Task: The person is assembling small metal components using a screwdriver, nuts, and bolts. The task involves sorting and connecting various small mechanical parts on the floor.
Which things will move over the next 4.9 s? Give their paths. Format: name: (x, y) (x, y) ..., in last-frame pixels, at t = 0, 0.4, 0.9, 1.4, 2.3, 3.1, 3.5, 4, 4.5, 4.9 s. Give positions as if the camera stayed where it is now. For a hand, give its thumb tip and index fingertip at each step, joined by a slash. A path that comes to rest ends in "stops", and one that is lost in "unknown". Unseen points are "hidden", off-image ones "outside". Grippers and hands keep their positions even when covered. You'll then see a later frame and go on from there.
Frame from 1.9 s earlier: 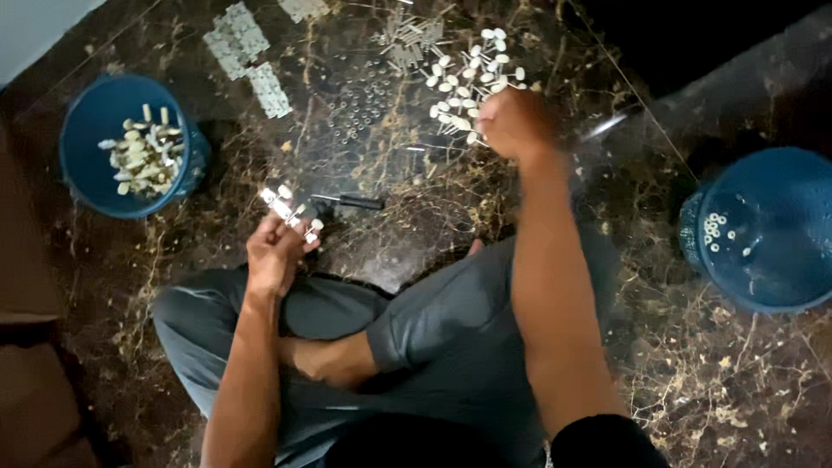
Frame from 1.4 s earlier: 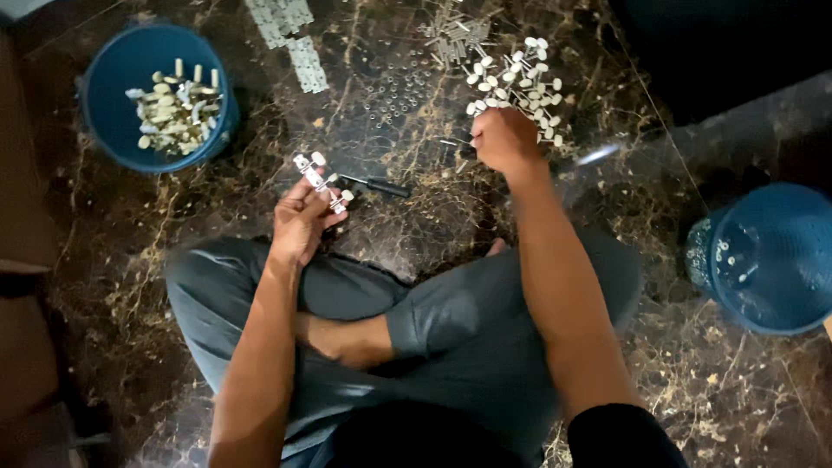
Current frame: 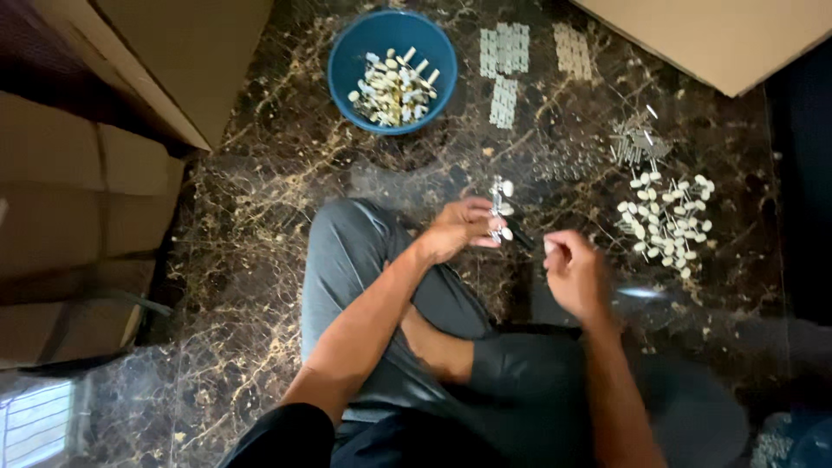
three-peg guitar tuner assembly: (501, 211) (498, 210) (498, 208) (499, 208) (507, 209) (500, 208) (507, 209) (478, 185) (476, 181) (486, 197)
left hand: (496, 222)/(492, 205) (499, 221)/(501, 219) (501, 216)/(504, 222) (505, 218)/(506, 222) (510, 219)/(515, 220) (501, 218)/(506, 224) (505, 218)/(509, 224) (479, 197)/(485, 201) (479, 192)/(485, 196) (483, 208)/(486, 207)
right hand: (549, 246)/(544, 241) (520, 234)/(515, 228) (523, 224)/(518, 220) (516, 227)/(513, 221) (516, 230)/(514, 220) (517, 228)/(518, 221) (519, 228)/(516, 220) (644, 210)/(642, 205) (626, 221)/(620, 216) (547, 194)/(549, 178)

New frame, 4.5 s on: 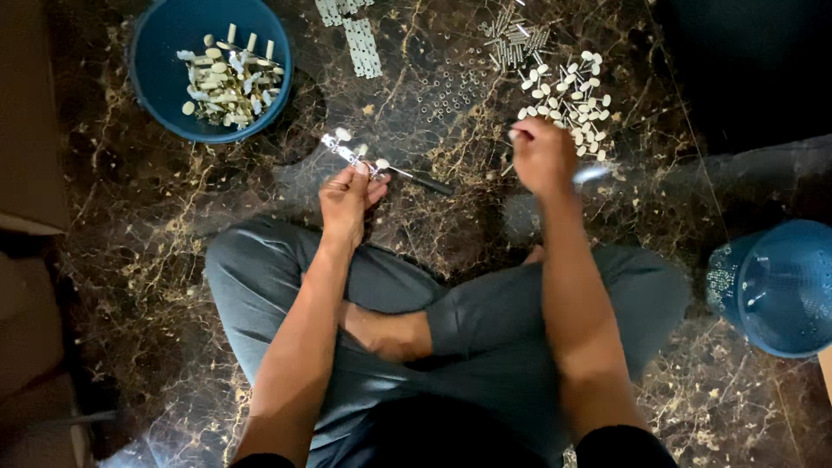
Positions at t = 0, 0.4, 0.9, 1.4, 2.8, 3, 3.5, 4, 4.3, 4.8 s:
three-peg guitar tuner assembly: (355, 155) (379, 163) (374, 161) (373, 157) (370, 152) stops
left hand: (363, 165)/(371, 166) (380, 176)/(384, 173) (380, 175)/(385, 173) (372, 175)/(378, 168) (374, 172)/(378, 165) (373, 176)/(374, 169) (370, 172)/(371, 165) stops
right hand: (518, 136)/(511, 133) (438, 135)/(433, 118) (431, 138)/(428, 132) (436, 146)/(432, 132) (380, 173)/(377, 171) (378, 171)/(373, 170) (381, 167)/(372, 168) (380, 171)/(370, 164) (410, 143)/(403, 134) (400, 182)/(402, 170)

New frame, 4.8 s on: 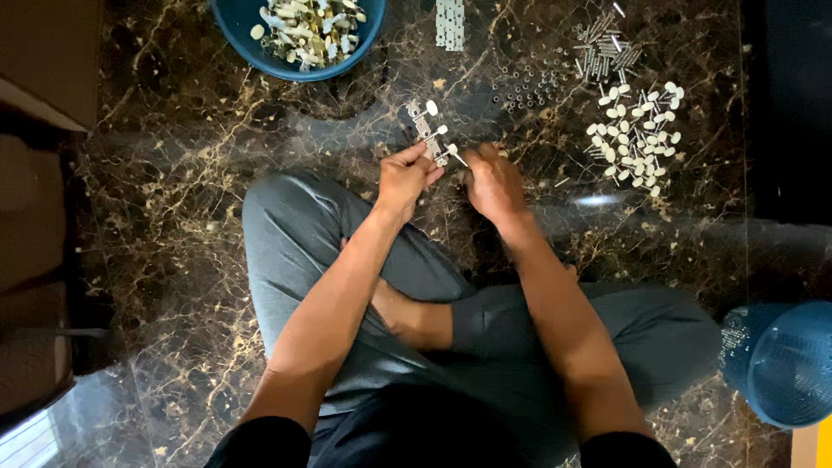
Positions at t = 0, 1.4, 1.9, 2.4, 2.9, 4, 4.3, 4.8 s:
three-peg guitar tuner assembly: (430, 133) (430, 133) (432, 133) (440, 134) (441, 134) (417, 125) (407, 133) (399, 138)
black-handled screwdriver: (469, 168) (460, 165) (463, 164) (456, 171) (457, 174) (442, 172) (432, 182) (428, 177)
left hand: (425, 153)/(422, 145) (428, 154)/(424, 145) (428, 155)/(425, 146) (430, 154)/(430, 143) (426, 154)/(428, 140) (414, 148)/(410, 139) (406, 143)/(412, 134) (402, 141)/(403, 126)
right hand: (459, 174)/(465, 162) (469, 172)/(460, 162) (463, 176)/(463, 168) (463, 184)/(462, 173) (457, 178)/(462, 175) (454, 180)/(454, 174) (428, 193)/(443, 180) (430, 189)/(439, 182)

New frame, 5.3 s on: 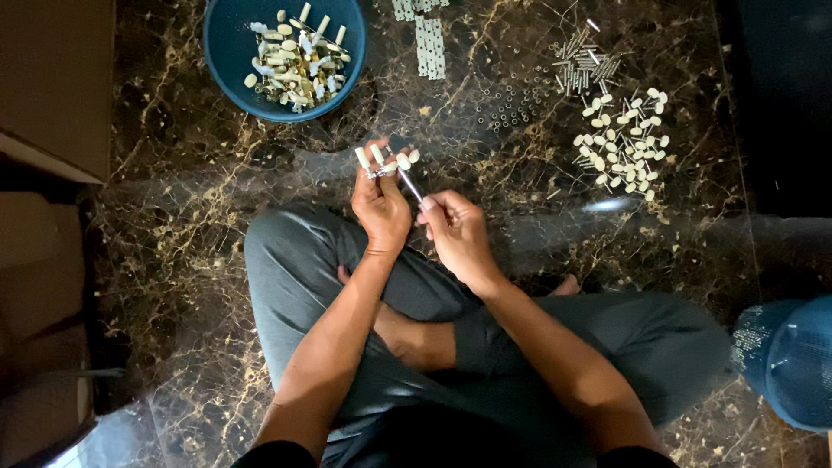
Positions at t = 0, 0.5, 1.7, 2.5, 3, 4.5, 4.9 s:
three-peg guitar tuner assembly: (385, 162) (386, 161) (415, 170) (418, 156) (399, 174) (379, 151) (386, 144)
black-handled screwdriver: (417, 195) (412, 194) (431, 196) (437, 190) (441, 197) (436, 185) (461, 184)
left hand: (386, 164)/(393, 158) (385, 167)/(382, 151) (396, 177)/(410, 170) (401, 183)/(411, 168) (398, 170)/(390, 143) (389, 154)/(395, 154) (390, 156)/(400, 153)
right hand: (425, 203)/(421, 207) (435, 195)/(421, 220) (433, 205)/(423, 195) (433, 201)/(424, 192) (427, 201)/(418, 188) (443, 199)/(434, 199) (456, 195)/(462, 185)

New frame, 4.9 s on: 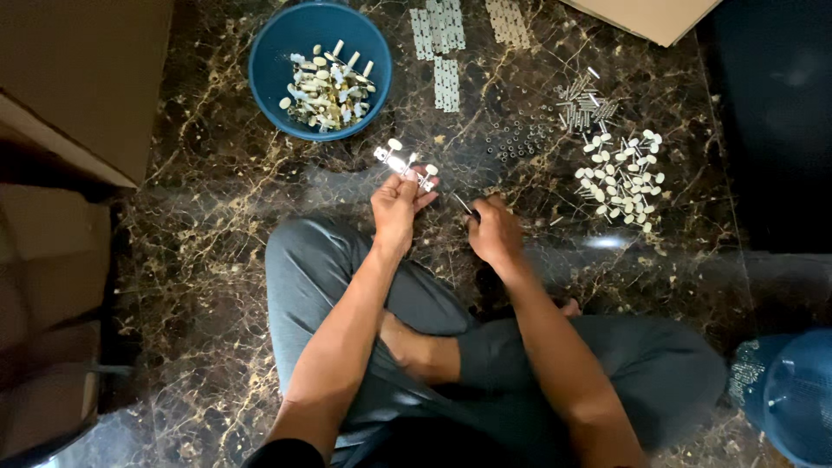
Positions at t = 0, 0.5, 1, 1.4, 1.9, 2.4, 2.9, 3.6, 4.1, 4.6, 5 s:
three-peg guitar tuner assembly: (407, 165) (436, 177) (353, 63) (339, 62) hidden hidden hidden hidden hidden hidden hidden
black-handled screwdriver: (469, 211) hidden hidden hidden (438, 198) stops
perforated metal tuner plate: (438, 85) (438, 85) (438, 85) (438, 85) (434, 71) (425, 91) (435, 125) (486, 252) (459, 206) (459, 210) (465, 206)
left hand: (410, 176)/(419, 174) (441, 186)/(447, 189) (400, 176)/(416, 182) (396, 169)/(407, 184) (394, 166)/(413, 171) (399, 168)/(415, 173) (402, 172)/(413, 175) (480, 251)/(492, 246) (463, 210)/(468, 211) (462, 213)/(473, 204) (466, 210)/(476, 204)
right hand: (467, 216)/(473, 208) (453, 199)/(448, 186) (361, 92)/(354, 84) (350, 72)/(351, 62) (420, 105)/(425, 102) (423, 119)/(427, 123) (441, 145)/(441, 147) (547, 221)/(544, 212) (615, 212)/(610, 210) (594, 223)/(598, 226) (590, 218)/(599, 219)

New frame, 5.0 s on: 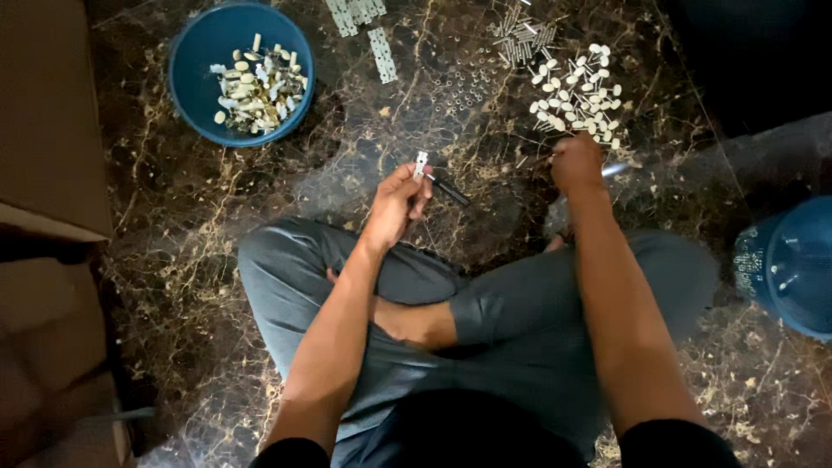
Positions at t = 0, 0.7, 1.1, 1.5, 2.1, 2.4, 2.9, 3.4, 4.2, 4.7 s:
cream-headed tuning peg: hidden (554, 143) (449, 165) (439, 179) (434, 187) (431, 190) (429, 187) (427, 184) (429, 183) (435, 174)
left hand: (419, 178)/(429, 169) (414, 175)/(425, 171) (426, 183)/(437, 183) (430, 185)/(441, 188) (420, 176)/(434, 198) (414, 183)/(428, 201) (407, 180)/(419, 197) (405, 179)/(418, 197) (412, 172)/(428, 193) (422, 174)/(433, 181)
right hand: (555, 152)/(565, 151) (562, 142)/(565, 137) (460, 164)/(456, 159) (445, 177)/(443, 174) (439, 186)/(433, 186) (436, 189)/(431, 191) (434, 189)/(432, 186) (433, 193)/(434, 183) (455, 157)/(455, 186) (519, 159)/(521, 155)

